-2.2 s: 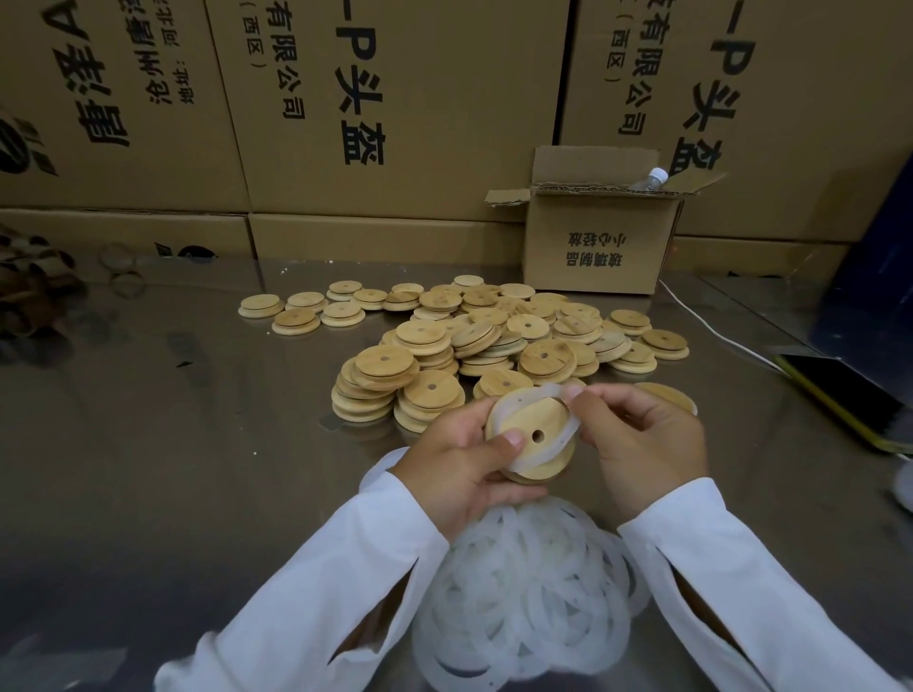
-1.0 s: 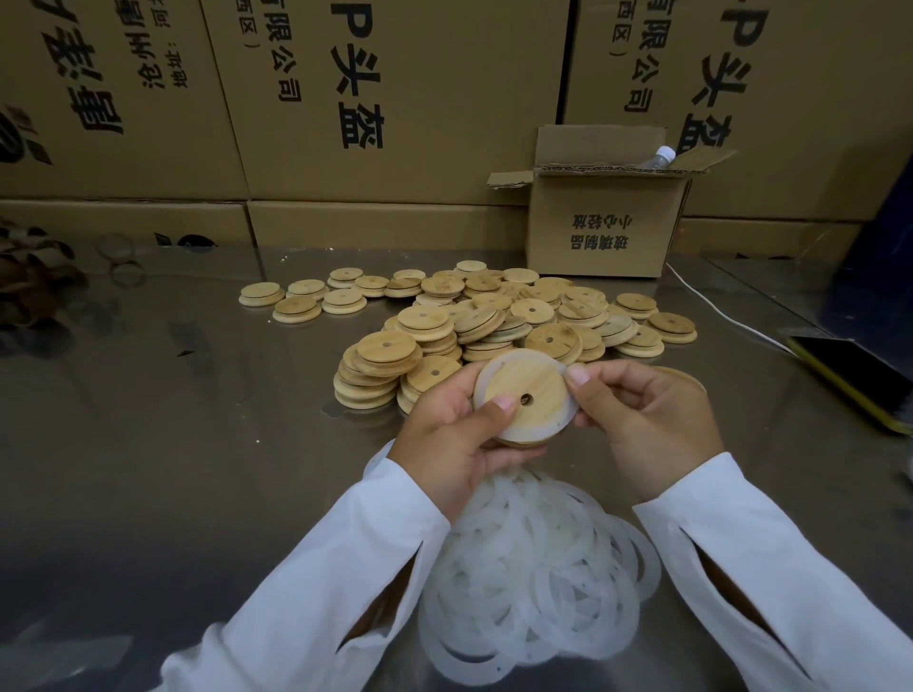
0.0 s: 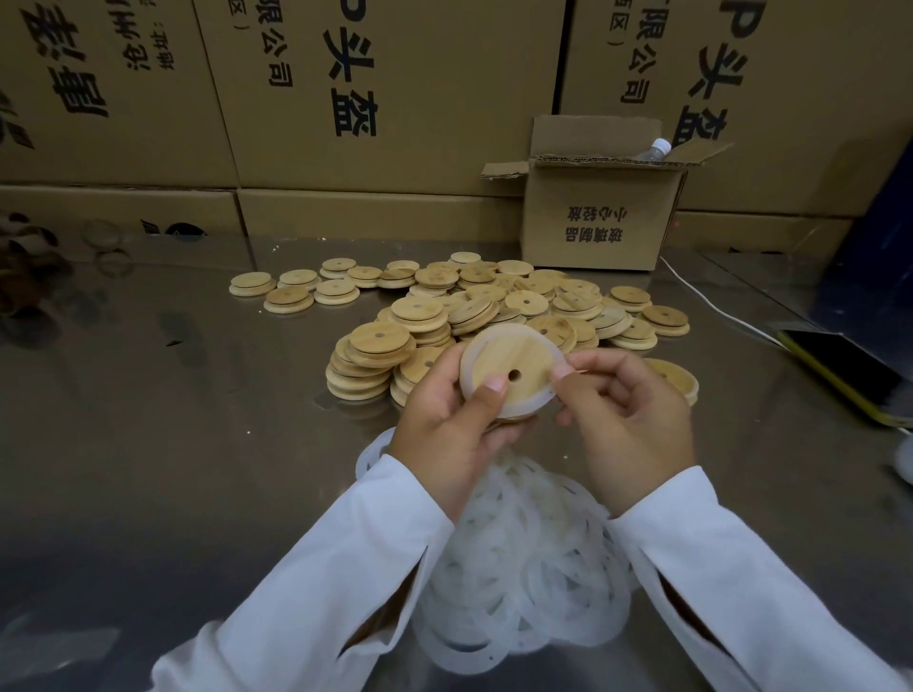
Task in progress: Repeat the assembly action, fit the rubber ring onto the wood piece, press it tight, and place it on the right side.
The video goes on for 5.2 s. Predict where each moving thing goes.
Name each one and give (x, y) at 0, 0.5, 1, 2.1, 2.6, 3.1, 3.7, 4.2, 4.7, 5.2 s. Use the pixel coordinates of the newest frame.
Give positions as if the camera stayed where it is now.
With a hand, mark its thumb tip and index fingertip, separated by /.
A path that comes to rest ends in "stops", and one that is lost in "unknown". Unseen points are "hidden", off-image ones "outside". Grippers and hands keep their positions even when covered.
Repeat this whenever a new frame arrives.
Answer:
round wooden lid: (512, 374) (522, 407) (516, 397) (508, 409) (502, 398) (502, 395) (505, 394) (495, 389) (503, 407) (496, 401)
translucent rubber ring: (512, 371) (523, 404) (520, 395) (508, 409) (504, 397) (502, 394) (508, 393) (498, 389) (503, 407) (498, 400)
left hand: (519, 375)/(518, 341) (525, 399)/(529, 370) (514, 389)/(523, 357) (507, 381)/(511, 365) (504, 373)/(506, 350) (501, 377)/(493, 356) (502, 379)/(492, 355) (490, 373)/(479, 355) (502, 397)/(502, 370) (495, 394)/(495, 359)
right hand: (549, 364)/(557, 361) (549, 373)/(544, 376) (556, 365)/(554, 372) (541, 382)/(541, 392) (548, 379)/(546, 392) (540, 379)/(546, 390) (553, 375)/(557, 387) (546, 375)/(549, 382) (540, 385)/(543, 395) (539, 382)/(543, 395)

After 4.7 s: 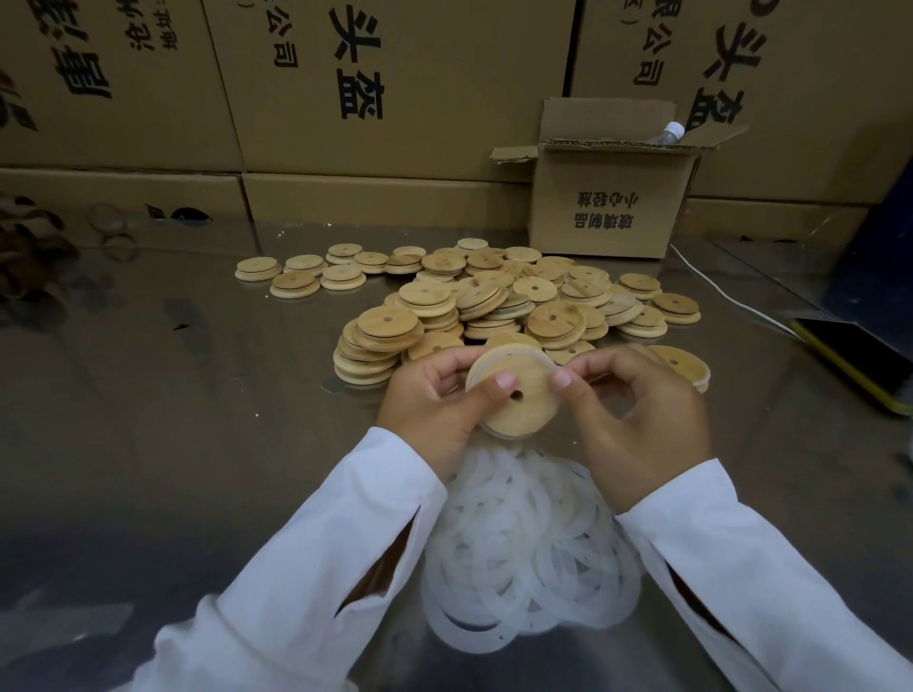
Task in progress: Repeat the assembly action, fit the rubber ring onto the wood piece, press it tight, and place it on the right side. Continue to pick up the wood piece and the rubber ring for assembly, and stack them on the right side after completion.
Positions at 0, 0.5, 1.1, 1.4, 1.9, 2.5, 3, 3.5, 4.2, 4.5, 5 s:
round wooden lid: (514, 391) (507, 385) (510, 391) (511, 394) (514, 398) (508, 398) (500, 382) (663, 324) (674, 353) (670, 349) (666, 347)
translucent rubber ring: (514, 391) (508, 384) (513, 391) (512, 396) (517, 399) (511, 400) (500, 385) (663, 323) (675, 351) (670, 348) (666, 345)
left hand: (513, 381)/(513, 354) (506, 377)/(506, 343) (511, 382)/(509, 353) (508, 381)/(509, 357) (507, 381)/(511, 361) (499, 379)/(507, 364) (488, 363)/(497, 352) (490, 358)/(490, 339) (441, 345)/(443, 328) (421, 321)/(403, 296) (408, 323)/(364, 285)
right hand: (551, 369)/(555, 378) (550, 366)/(555, 378) (553, 367)/(558, 377) (551, 370)/(554, 384) (553, 369)/(556, 382) (581, 338)/(564, 357) (524, 397)/(527, 380) (677, 326)/(685, 329) (707, 332)/(722, 335) (675, 335)/(692, 331) (663, 332)/(675, 325)

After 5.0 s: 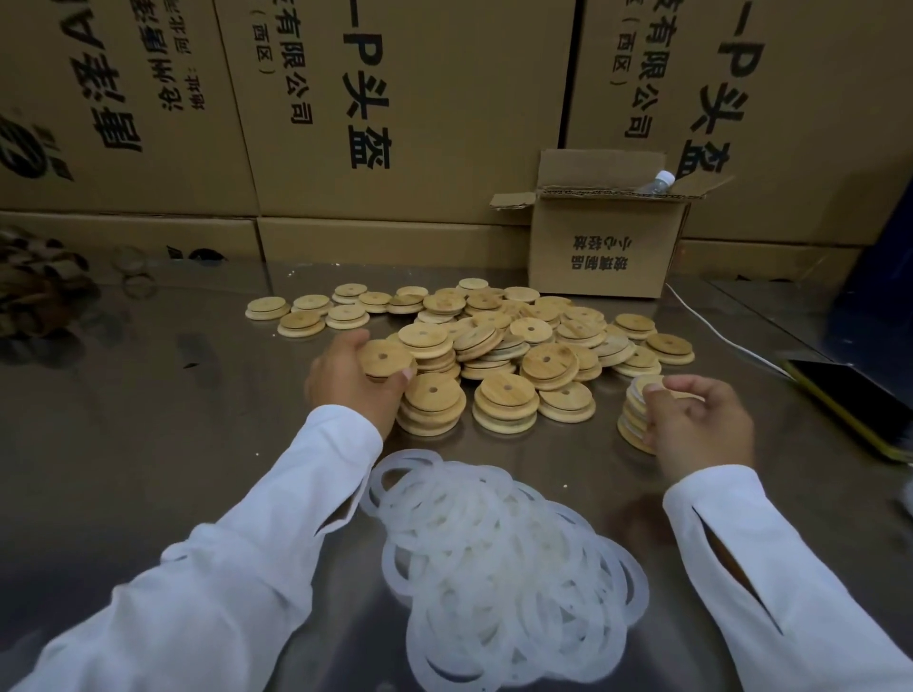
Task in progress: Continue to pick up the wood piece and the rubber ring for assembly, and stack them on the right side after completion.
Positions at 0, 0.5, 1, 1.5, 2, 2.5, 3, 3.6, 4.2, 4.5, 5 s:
round wooden lid: (384, 360) (485, 404) (481, 419) (457, 403) (431, 406) (501, 440) (498, 442) (498, 462) (490, 451) (490, 444) (491, 438)
translucent rubber ring: hidden hidden hidden hidden (503, 418) (503, 436) (499, 440) (496, 445) (496, 441) (496, 433) (497, 433)
left hand: (405, 365)/(364, 328) (501, 446)/(502, 344) (491, 395)/(493, 400) (461, 379)/(475, 377) (431, 376)/(447, 378) (480, 391)/(529, 408) (492, 421)/(528, 410) (490, 425)/(518, 425) (478, 426)/(511, 418) (475, 418)/(509, 411) (477, 417)/(508, 407)
right hand: (650, 376)/(662, 369) (538, 408)/(517, 425) (504, 436)/(492, 425) (470, 491)/(483, 492) (525, 404)/(529, 407) (528, 398)/(527, 403) (524, 402)/(526, 410) (527, 413)/(525, 423) (530, 410)/(525, 420) (534, 405)/(530, 417) (534, 405)/(541, 400)

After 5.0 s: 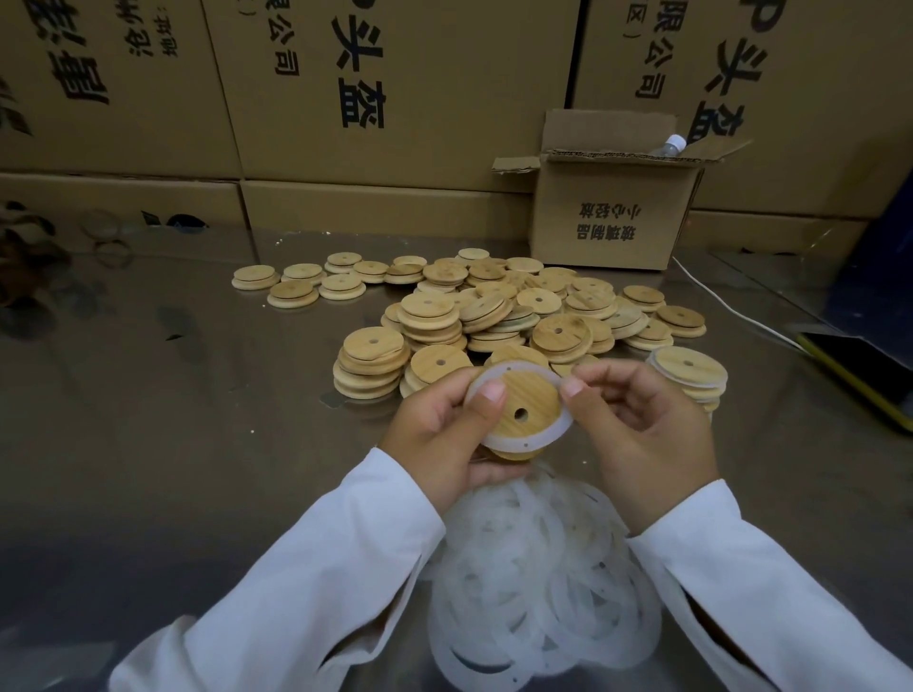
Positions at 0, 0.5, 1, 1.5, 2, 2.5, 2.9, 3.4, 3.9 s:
round wooden lid: (519, 412) (516, 409) (506, 424) (509, 421) (515, 432) (508, 423) (509, 429) (513, 418) (498, 422)
translucent rubber ring: (521, 407) (514, 406) (509, 426) (511, 421) (517, 429) (513, 423) (512, 429) (515, 416) (500, 420)
left hand: (503, 389)/(531, 379) (508, 395)/(519, 373) (515, 401)/(523, 384) (514, 399)/(516, 383) (524, 412)/(532, 391) (524, 403)/(537, 382) (520, 403)/(532, 388) (520, 394)/(523, 378) (507, 388)/(520, 374)
right hand: (559, 377)/(570, 371) (553, 384)/(558, 390) (542, 387)/(539, 395) (540, 388)/(543, 393) (539, 397)/(536, 403) (546, 390)/(548, 400) (533, 397)/(541, 402) (543, 396)/(544, 403) (536, 392)/(540, 400)

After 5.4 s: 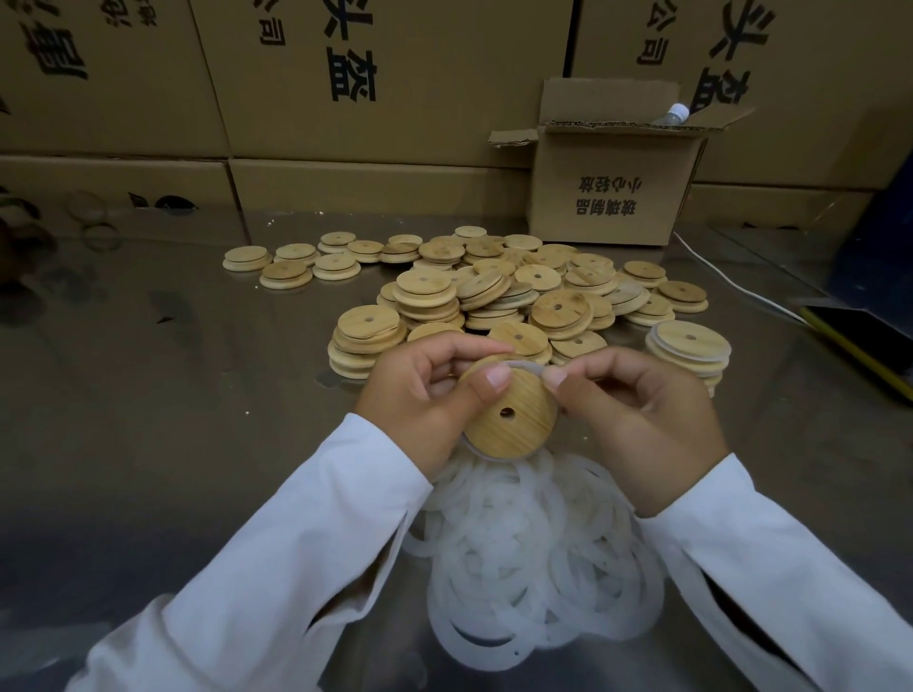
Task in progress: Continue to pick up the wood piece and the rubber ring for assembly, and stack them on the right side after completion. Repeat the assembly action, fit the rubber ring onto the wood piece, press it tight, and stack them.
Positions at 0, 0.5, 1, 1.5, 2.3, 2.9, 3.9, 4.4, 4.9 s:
round wooden lid: (508, 410) (500, 406) (497, 407) (507, 411) (505, 415) (503, 414) (710, 318) (683, 319) (682, 318)
translucent rubber ring: (509, 410) (503, 407) (500, 407) (510, 413) (508, 415) (504, 414) (710, 318) (683, 320) (681, 319)
left hand: (514, 374)/(520, 352) (496, 365)/(510, 346) (500, 365)/(511, 348) (507, 370)/(520, 354) (509, 375)/(519, 354) (503, 372)/(517, 354) (389, 314)/(384, 297) (392, 333)/(354, 284) (372, 331)/(352, 305)
right hand: (539, 371)/(544, 382) (536, 379)/(536, 376) (537, 385)/(532, 380) (551, 382)/(545, 382) (541, 395)/(537, 391) (542, 384)/(544, 362) (722, 315)/(726, 328) (715, 304)/(740, 311) (616, 327)/(639, 333)

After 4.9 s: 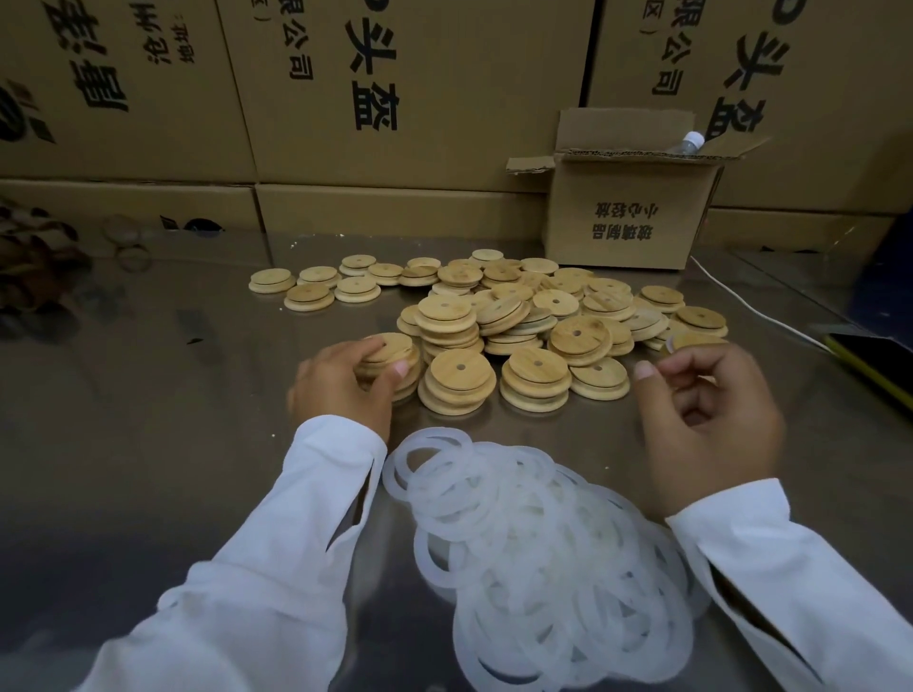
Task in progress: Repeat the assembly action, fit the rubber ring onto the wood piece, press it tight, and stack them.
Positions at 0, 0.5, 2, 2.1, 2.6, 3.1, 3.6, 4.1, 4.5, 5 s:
round wooden lid: (385, 351) (558, 389) (474, 403) (480, 406) (546, 444) (549, 440) (560, 438) (547, 425) (545, 414) (534, 431)
translucent rubber ring: hidden hidden (556, 455) (555, 433) (549, 444) (542, 436) (554, 426) (543, 415) (539, 406) (528, 424)
left hand: (395, 356)/(375, 330) (561, 424)/(555, 360) (472, 373)/(481, 370) (478, 380)/(485, 373) (550, 416)/(558, 407) (536, 396)/(567, 397) (544, 405)/(576, 385) (526, 394)/(558, 377) (542, 407)/(548, 373) (537, 412)/(544, 386)
right hand: (639, 359)/(663, 367) (581, 371)/(565, 391) (567, 416)/(568, 423) (570, 405)/(576, 412) (561, 406)/(565, 416) (563, 404)/(569, 406) (584, 387)/(591, 398) (578, 389)/(579, 399) (582, 396)/(585, 398) (569, 397)/(572, 408)

